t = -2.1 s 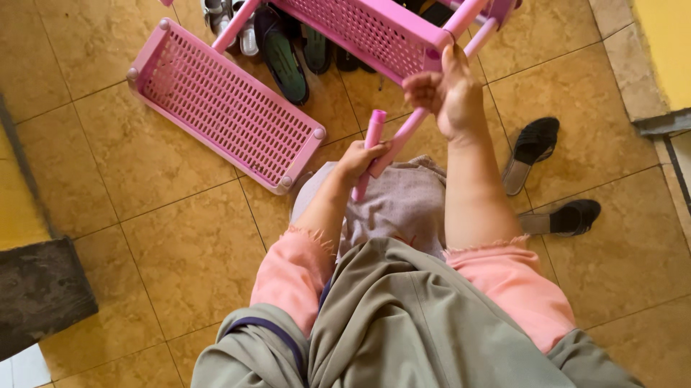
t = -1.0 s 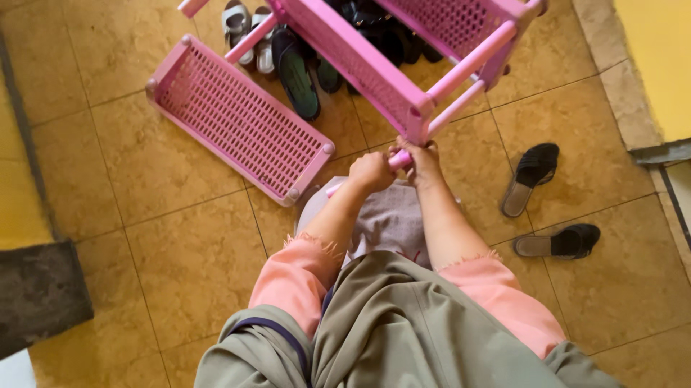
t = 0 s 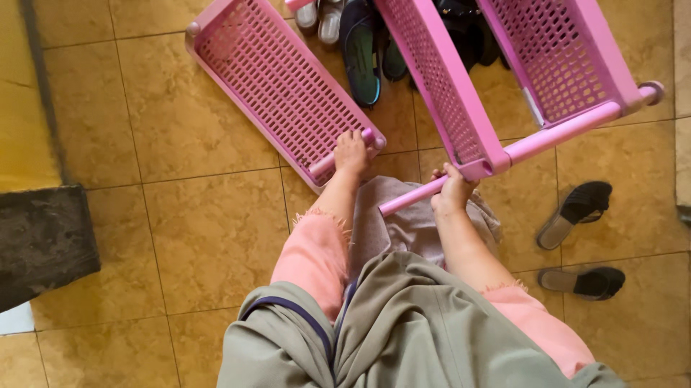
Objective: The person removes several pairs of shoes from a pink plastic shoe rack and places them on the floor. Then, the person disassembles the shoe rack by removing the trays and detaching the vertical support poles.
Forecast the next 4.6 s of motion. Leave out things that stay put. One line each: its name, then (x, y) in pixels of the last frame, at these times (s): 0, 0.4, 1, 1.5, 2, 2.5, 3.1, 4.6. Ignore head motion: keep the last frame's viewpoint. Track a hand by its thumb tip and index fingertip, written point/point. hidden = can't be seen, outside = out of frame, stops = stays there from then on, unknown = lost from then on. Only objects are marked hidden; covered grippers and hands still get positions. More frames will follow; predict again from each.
pink plastic shoe rack: (502, 75) (502, 71) (482, 62) (474, 62) (472, 67) (467, 78) (494, 88) (442, 97)
pink plastic pole: (339, 154) (336, 94) stops
pink plastic pole: (413, 196) (416, 185) (448, 183) (367, 150) (349, 158) (321, 173) stops
faded pale pink plastic pole: hidden hidden hidden outside outside outside (314, 92) (411, 227)
pink plastic pole: (289, 6) (292, 6) (296, 5) (306, 5) (311, 9) (305, 23) (329, 101) (383, 232)
left hand: (371, 149)/(359, 132) (433, 189)/(432, 161) (436, 186)/(423, 189) (356, 152)/(349, 141) (348, 157)/(340, 146) (355, 141)/(347, 128) (304, 118)/(266, 93) (359, 147)/(338, 144)
right hand: (446, 164)/(465, 161) (444, 144)/(454, 145) (447, 129)/(458, 131) (448, 143)/(458, 142) (465, 160)/(464, 162) (455, 91)/(424, 82) (479, 112)/(471, 114) (381, 194)/(375, 191)

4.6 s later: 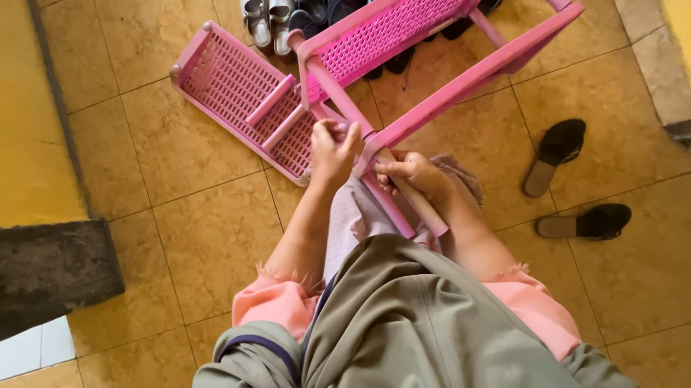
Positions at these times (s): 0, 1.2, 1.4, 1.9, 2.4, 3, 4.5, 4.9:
pink plastic shoe rack: (432, 65) (443, 65) (442, 66) (468, 63) (468, 56) (461, 52) (429, 59) (438, 54)
faded pale pink plastic pole: (413, 194) (420, 144) (401, 140) (360, 123) (334, 112) (308, 120) stops
pink plastic pole: (389, 205) (394, 198) (393, 201) (399, 189) (406, 171) (408, 168) (389, 172) (394, 171)
left hand: (357, 124)/(337, 124) (386, 138)/(389, 127) (393, 158)/(398, 142) (364, 130)/(370, 124) (332, 130)/(328, 112) (383, 118)/(385, 105) (432, 97)/(385, 72) (428, 99)/(385, 73)
right hand: (382, 167)/(377, 166) (423, 128)/(418, 123) (402, 125)/(404, 119) (407, 123)/(416, 117) (412, 129)/(422, 121) (428, 141)/(444, 130) (377, 172)/(384, 159) (381, 178)/(390, 171)

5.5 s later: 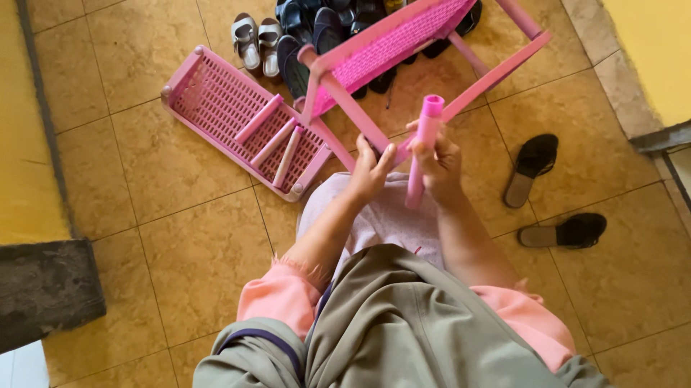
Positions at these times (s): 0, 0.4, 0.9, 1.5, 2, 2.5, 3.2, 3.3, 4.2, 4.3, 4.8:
pink plastic shoe rack: (421, 75) (436, 79) (455, 74) (439, 83) (444, 79) (431, 76) (394, 90) (399, 90) (395, 86) (395, 86) (402, 95)
pink plastic pole: (423, 151) (391, 145) (326, 159) (289, 137) (286, 149) stops
left hand: (391, 148)/(372, 133) (400, 188)/(390, 153) (311, 192)/(325, 180) (292, 161)/(289, 153) (324, 111)/(323, 106) (378, 127)/(385, 133) (343, 101)/(351, 109) (351, 104)/(361, 113) (327, 99)/(328, 113) (327, 100)/(327, 113) (332, 100)/(331, 117)
right hand: (420, 144)/(409, 147) (395, 134)/(393, 147) (375, 151)/(395, 141) (387, 150)/(399, 133) (390, 149)/(403, 134) (381, 146)/(385, 131) (384, 163)/(424, 132) (370, 158)/(419, 127) (336, 154)/(352, 155) (335, 153)/(350, 154) (341, 160)/(356, 155)

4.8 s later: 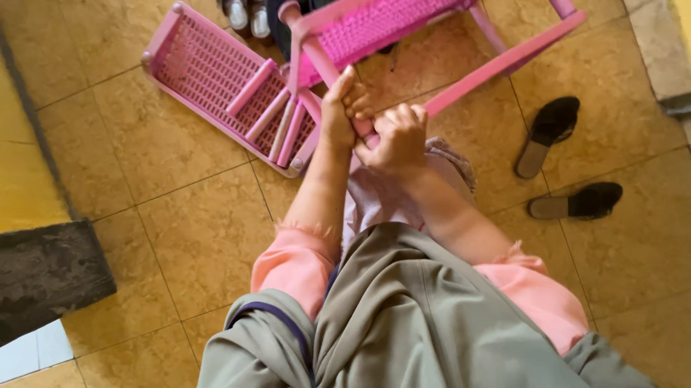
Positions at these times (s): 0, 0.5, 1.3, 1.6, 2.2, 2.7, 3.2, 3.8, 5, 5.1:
pink plastic shoe rack: (426, 59) (427, 62) (430, 56) (447, 40) (443, 41) (457, 33) (399, 39) (477, 51) (387, 48) (387, 47)
left hand: (346, 68)/(345, 87) (351, 65)/(350, 77) (369, 89)/(369, 78) (386, 66)/(391, 66) (377, 23)/(374, 53) (380, 8)/(373, 31) (348, 71)/(343, 71) (325, 89)/(328, 61) (362, 109)/(324, 91) (385, 104)/(351, 84)
right hand: (358, 137)/(374, 131) (357, 138)/(375, 136) (522, 53)/(594, 24) (400, 154)/(431, 120) (376, 143)/(409, 109) (382, 123)/(407, 110) (539, 76)/(573, 23) (557, 47)/(591, 19) (470, 105)/(452, 90) (461, 103)/(438, 94)

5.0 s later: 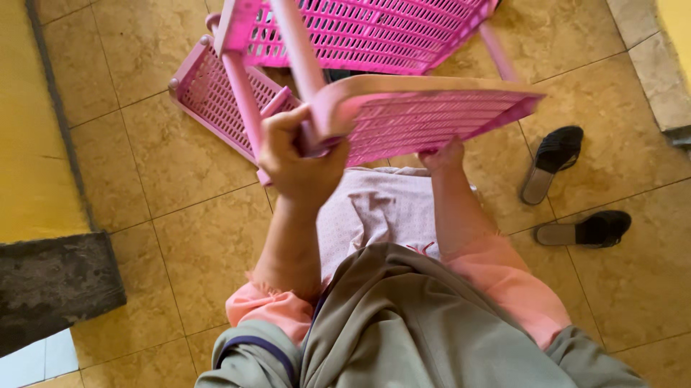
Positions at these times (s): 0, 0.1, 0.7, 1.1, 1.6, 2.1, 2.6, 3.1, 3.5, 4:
pink plastic shoe rack: (373, 75) (372, 74) (383, 83) (383, 88) (385, 87) (392, 78) (415, 70) (424, 65) (416, 64) (418, 63)
left hand: (341, 129)/(303, 114) (361, 123)/(326, 107) (417, 149)/(379, 129) (413, 157)/(418, 119) (337, 107)/(346, 130) (329, 112)/(317, 117) (354, 94)/(365, 98) (386, 77)/(394, 93) (380, 78)/(384, 94) (388, 70)/(384, 84)
right hand: (460, 125)/(442, 112) (451, 124)/(429, 116) (464, 101)/(447, 90) (407, 147)/(448, 104) (362, 169)/(379, 168) (389, 142)/(411, 139) (387, 166)/(398, 141) (404, 130)/(415, 133) (402, 131)/(405, 132) (398, 130)/(407, 125)

